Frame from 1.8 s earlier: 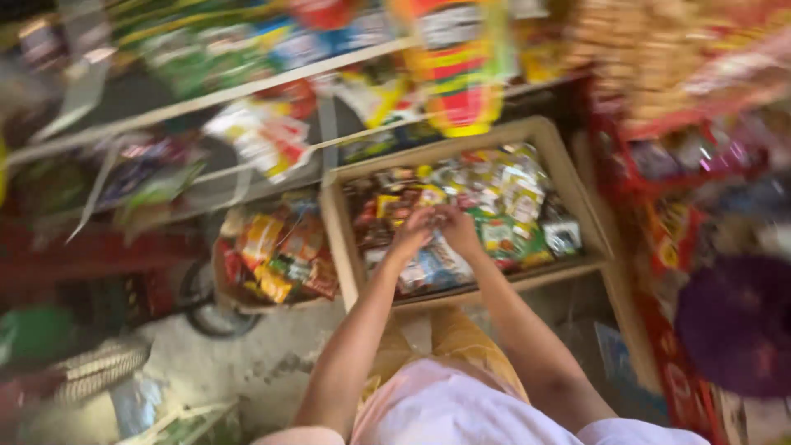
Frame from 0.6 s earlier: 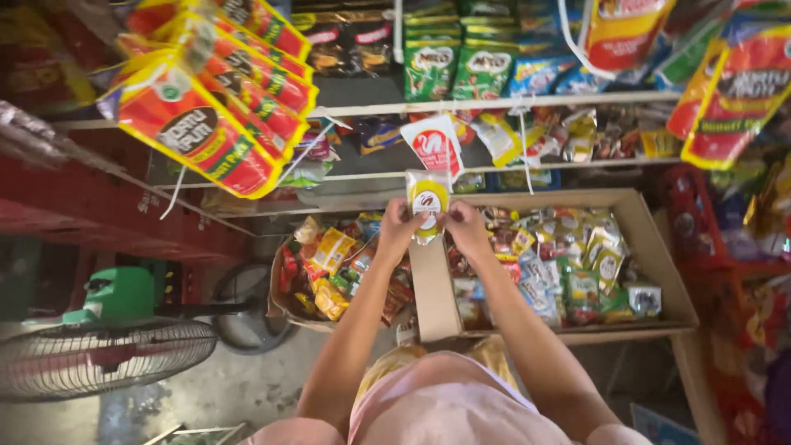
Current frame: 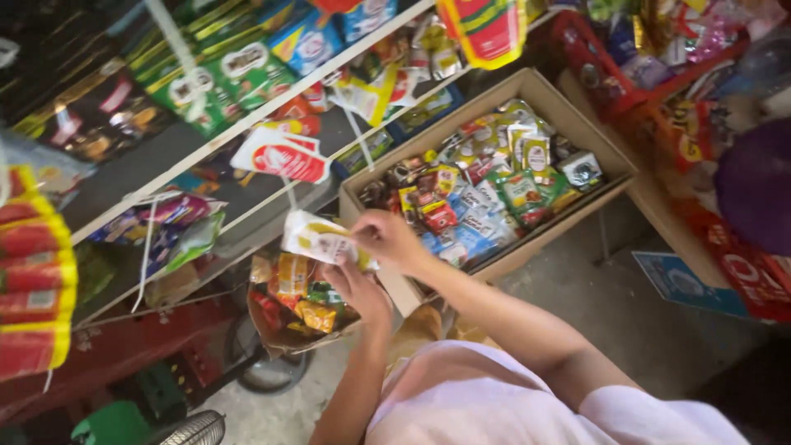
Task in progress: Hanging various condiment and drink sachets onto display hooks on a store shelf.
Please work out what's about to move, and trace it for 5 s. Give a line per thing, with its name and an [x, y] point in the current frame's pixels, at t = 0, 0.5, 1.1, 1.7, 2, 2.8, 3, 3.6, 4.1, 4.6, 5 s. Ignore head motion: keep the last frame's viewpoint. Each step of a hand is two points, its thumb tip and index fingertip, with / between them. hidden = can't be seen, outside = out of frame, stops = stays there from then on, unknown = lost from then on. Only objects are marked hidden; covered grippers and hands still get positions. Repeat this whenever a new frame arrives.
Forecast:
olive-yellow sachet with white round label: [326, 242] [411, 232] [549, 149] stops
red and white soy sauce pouch: [279, 158] [279, 158] [279, 158] [279, 158] [279, 158] [294, 171] [302, 181] [318, 239] [338, 266] [393, 284] [437, 173]
left hand: [340, 257]/[337, 253] [438, 241]/[417, 235] [575, 158]/[557, 142] [539, 180]/[534, 173] [448, 192]/[445, 166] [299, 190]/[287, 178] [305, 194]/[301, 184] [308, 247]/[301, 233] [327, 278]/[322, 264] [379, 294]/[369, 275] [421, 195]/[410, 165]
right hand: [354, 239]/[353, 234] [457, 223]/[458, 221] [576, 169]/[592, 143] [534, 182]/[533, 175] [454, 182]/[446, 176] [305, 176]/[304, 154] [306, 178]/[310, 164] [323, 231]/[324, 231] [338, 252]/[340, 258] [391, 272]/[397, 271] [451, 132]/[455, 138]

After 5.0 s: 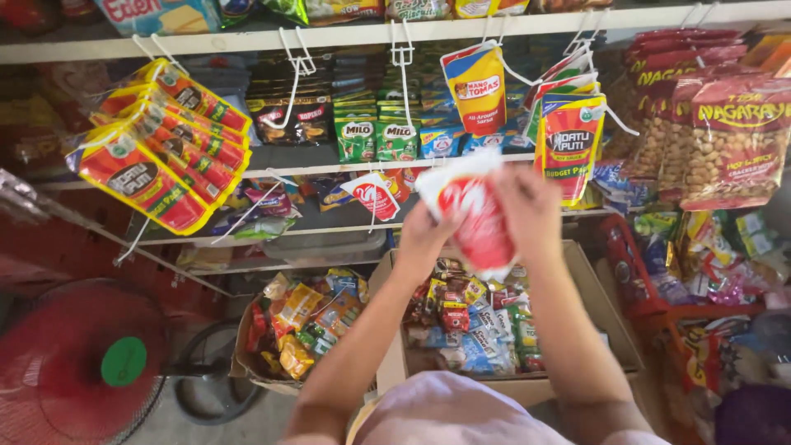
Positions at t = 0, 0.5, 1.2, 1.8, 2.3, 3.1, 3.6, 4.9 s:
red and white soy sauce pouch: [472, 215] [511, 161] [510, 162] [506, 160] [476, 104] [463, 89] stops
red and white soy sauce pouch: [373, 197] [373, 197] [373, 197] [373, 197] [373, 197] [382, 204] [386, 211] [413, 268]
left hand: [459, 211]/[459, 195] [498, 160]/[493, 139] [495, 160]/[490, 137] [491, 157]/[487, 137] [443, 155]/[437, 132] [347, 196]/[348, 181] [348, 201]/[350, 197] [389, 245]/[389, 243]
right hand: [496, 178]/[497, 186] [550, 105]/[537, 108] [549, 99]/[538, 112] [544, 93]/[534, 113] [499, 67]/[498, 76] [384, 186]/[384, 176] [376, 193]/[377, 188] [411, 248]/[413, 246]

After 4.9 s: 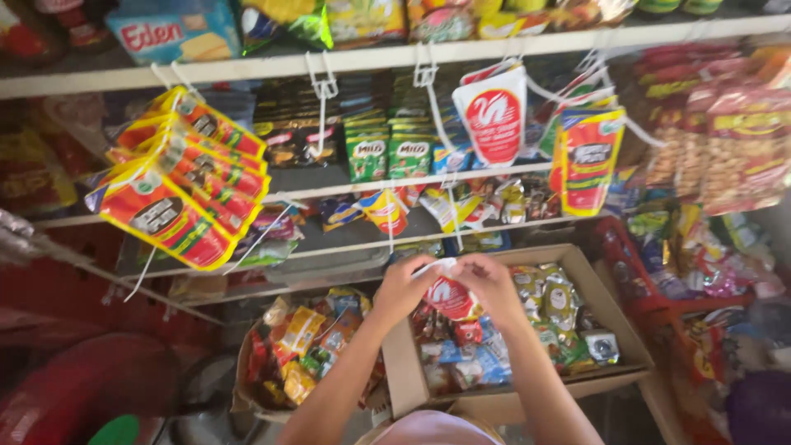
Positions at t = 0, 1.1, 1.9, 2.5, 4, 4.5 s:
red and white soy sauce pouch: [447, 292] [576, 162] [510, 124] [504, 129] stops
yellow Mang Tomas sauce pouch: [387, 211] [387, 211] [387, 211] [395, 220] [386, 296] [428, 303]
left hand: [439, 270]/[436, 269] [600, 118]/[586, 117] [506, 98]/[496, 90] [388, 183]/[389, 176] [349, 281]/[349, 279] [415, 279]/[417, 276]
right hand: [457, 272]/[457, 270] [618, 108]/[616, 109] [546, 79]/[551, 82] [420, 204]/[415, 199] [383, 276]/[379, 278] [435, 284]/[431, 281]

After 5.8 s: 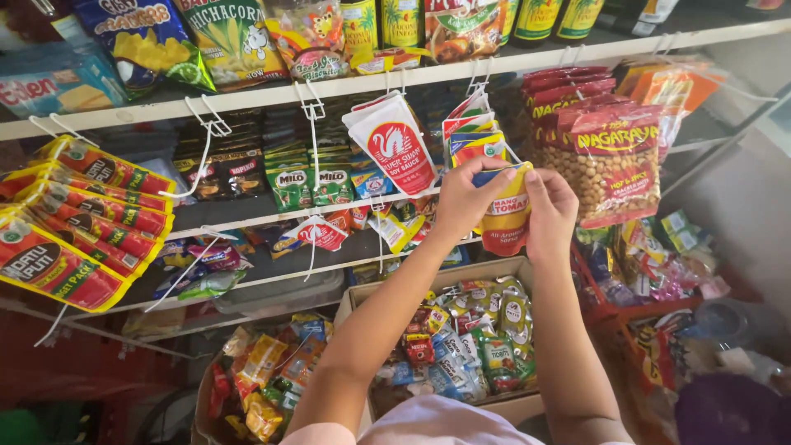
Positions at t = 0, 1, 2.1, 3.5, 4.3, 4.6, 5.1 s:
yellow Mang Tomas sauce pouch: [507, 210] [500, 185] stops
red and white soy sauce pouch: [321, 232] [321, 232] [331, 243] [339, 312] [328, 332] [345, 336] [420, 267]
left hand: [511, 172]/[506, 168] [357, 228]/[357, 223] [281, 236]/[282, 233] [280, 297]/[280, 290] [281, 318]/[279, 317] [305, 314]/[305, 313] [372, 240]/[369, 231]
right hand: [532, 175]/[526, 177] [416, 247]/[411, 239] [310, 236]/[312, 223] [308, 301]/[307, 300] [303, 326]/[302, 327] [321, 318]/[324, 324] [401, 242]/[401, 242]

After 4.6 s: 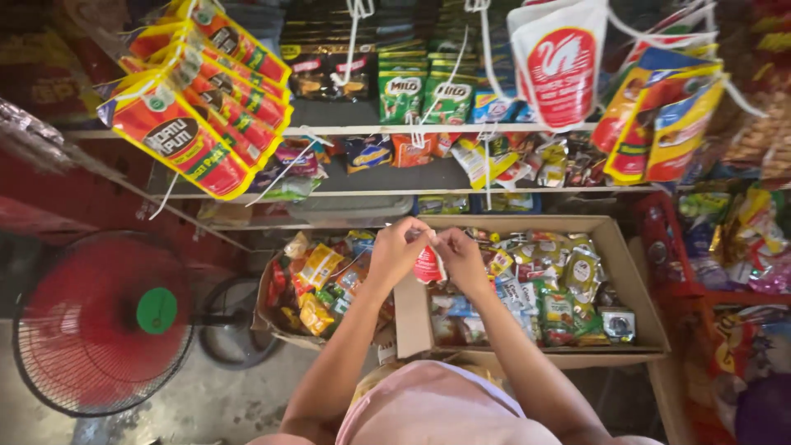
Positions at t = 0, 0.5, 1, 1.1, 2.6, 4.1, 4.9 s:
red and white soy sauce pouch: [426, 258] [567, 218] [644, 129] [643, 123] hidden hidden [567, 82]
blue and white Coco Mama pouch: hidden hidden hidden hidden hidden [525, 311] [537, 290]
left hand: [431, 233]/[427, 232] [579, 173]/[570, 161] [735, 50]/[702, 47] [734, 44]/[700, 43] [530, 169]/[522, 160] [531, 322]/[538, 324] [539, 269]/[531, 263]
right hand: [433, 239]/[433, 245] [589, 182]/[589, 182] [710, 52]/[698, 66] [718, 43]/[708, 59] unknown

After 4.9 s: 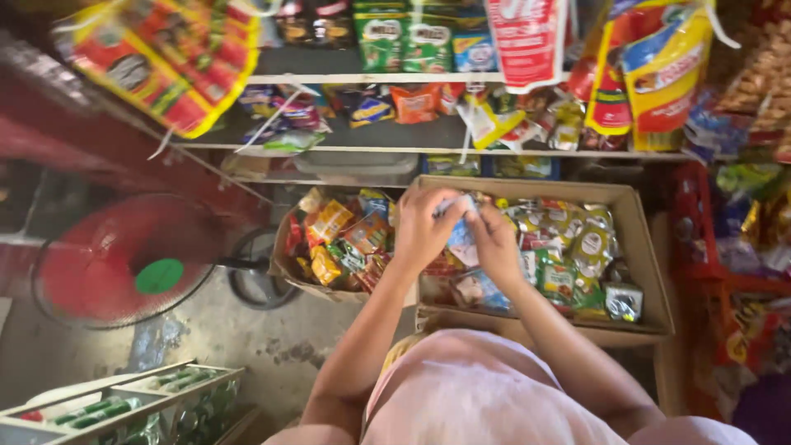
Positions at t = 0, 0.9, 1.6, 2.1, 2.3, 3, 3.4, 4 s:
blue and white Coco Mama pouch: [461, 232] [241, 102] [342, 85] outside outside stops
blue and white Coco Mama pouch: [484, 290] [484, 290] [484, 290] [484, 290] [484, 290] [484, 290] [484, 285] [468, 279]
left hand: [463, 210]/[456, 205] [234, 29]/[233, 19] [356, 1]/outside outside outside [468, 225]/[471, 209] [470, 275]/[461, 263] [454, 284]/[457, 276]
right hand: [467, 219]/[467, 227] [284, 54]/[284, 55] [397, 31]/[393, 39] outside outside [476, 230]/[474, 221] [494, 282]/[501, 277] [467, 287]/[468, 285]

